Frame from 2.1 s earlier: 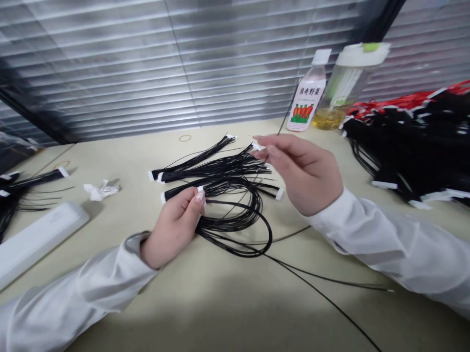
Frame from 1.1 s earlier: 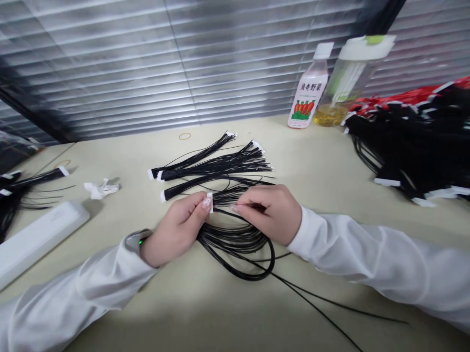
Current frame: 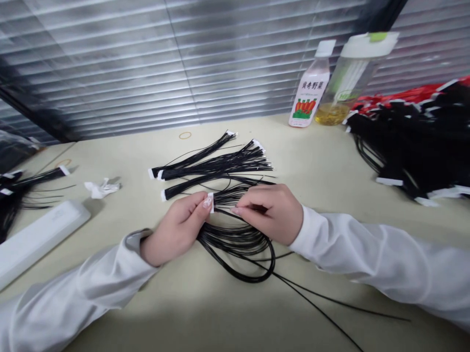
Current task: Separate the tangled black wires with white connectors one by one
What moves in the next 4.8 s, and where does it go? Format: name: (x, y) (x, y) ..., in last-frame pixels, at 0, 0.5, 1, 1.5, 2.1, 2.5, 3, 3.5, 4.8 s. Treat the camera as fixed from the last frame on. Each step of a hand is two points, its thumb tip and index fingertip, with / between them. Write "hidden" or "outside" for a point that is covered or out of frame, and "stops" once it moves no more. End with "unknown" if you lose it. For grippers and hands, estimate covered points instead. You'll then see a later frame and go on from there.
left hand: (214, 201)/(206, 219) (214, 202)/(206, 220) (217, 203)/(206, 222) (213, 199)/(205, 218) (209, 195)/(203, 215) stops
right hand: (236, 209)/(242, 218) (236, 207)/(242, 217) (234, 209)/(238, 218) (229, 224)/(239, 203) (231, 242)/(246, 244) (228, 251)/(243, 243) (230, 240)/(242, 246) (241, 232)/(252, 235) (242, 192)/(245, 196)

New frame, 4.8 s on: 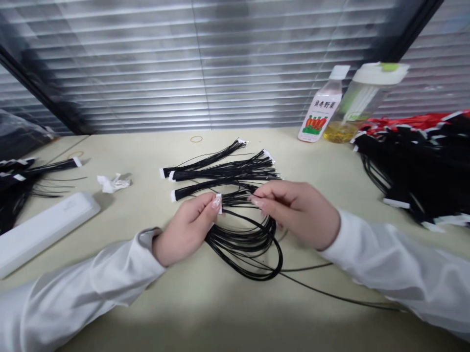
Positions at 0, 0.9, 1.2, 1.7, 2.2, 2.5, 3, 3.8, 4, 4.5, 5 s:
looped black wire harness with white connectors: (242, 238) (249, 251) (249, 255) (246, 245) (233, 206) (234, 209) (233, 209) (233, 206) (238, 221) (243, 245) (247, 250)
left hand: (221, 202)/(215, 221) (230, 214)/(216, 228) (231, 216)/(218, 228) (228, 207)/(217, 223) (197, 181)/(201, 200) (198, 182)/(201, 201) (197, 182)/(200, 202) (197, 181)/(203, 198) (204, 186)/(207, 206) (221, 200)/(215, 221) (225, 209)/(215, 227)
right hand: (256, 201)/(258, 205) (242, 218)/(249, 229) (240, 220)/(247, 229) (248, 206)/(250, 208) (256, 203)/(257, 209) (246, 232)/(251, 242) (253, 243)/(263, 265) (309, 155)/(304, 165) (288, 177)/(278, 168) (252, 215)/(253, 223) (250, 220)/(249, 228)

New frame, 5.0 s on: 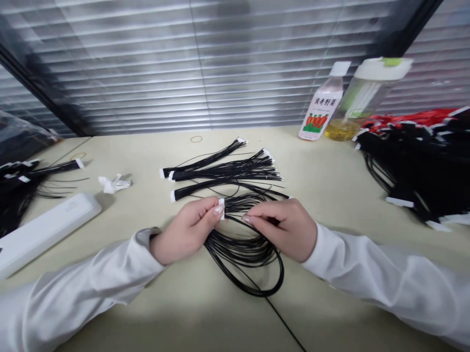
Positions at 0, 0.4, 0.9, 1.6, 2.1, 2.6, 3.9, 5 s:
looped black wire harness with white connectors: (245, 249) (246, 250) (241, 236) (235, 208) (233, 213) (240, 236) (242, 255) (244, 255)
left hand: (223, 208)/(213, 227) (227, 212)/(214, 228) (219, 197)/(211, 217) (198, 183)/(203, 199) (202, 183)/(205, 203) (216, 197)/(213, 217) (224, 208)/(214, 226) (224, 210)/(214, 228)
right hand: (248, 220)/(247, 228) (248, 221)/(243, 225) (246, 224)/(253, 209) (265, 231)/(270, 238) (301, 213)/(265, 192) (261, 204)/(253, 207) (251, 225)/(259, 240) (250, 223)/(266, 243)

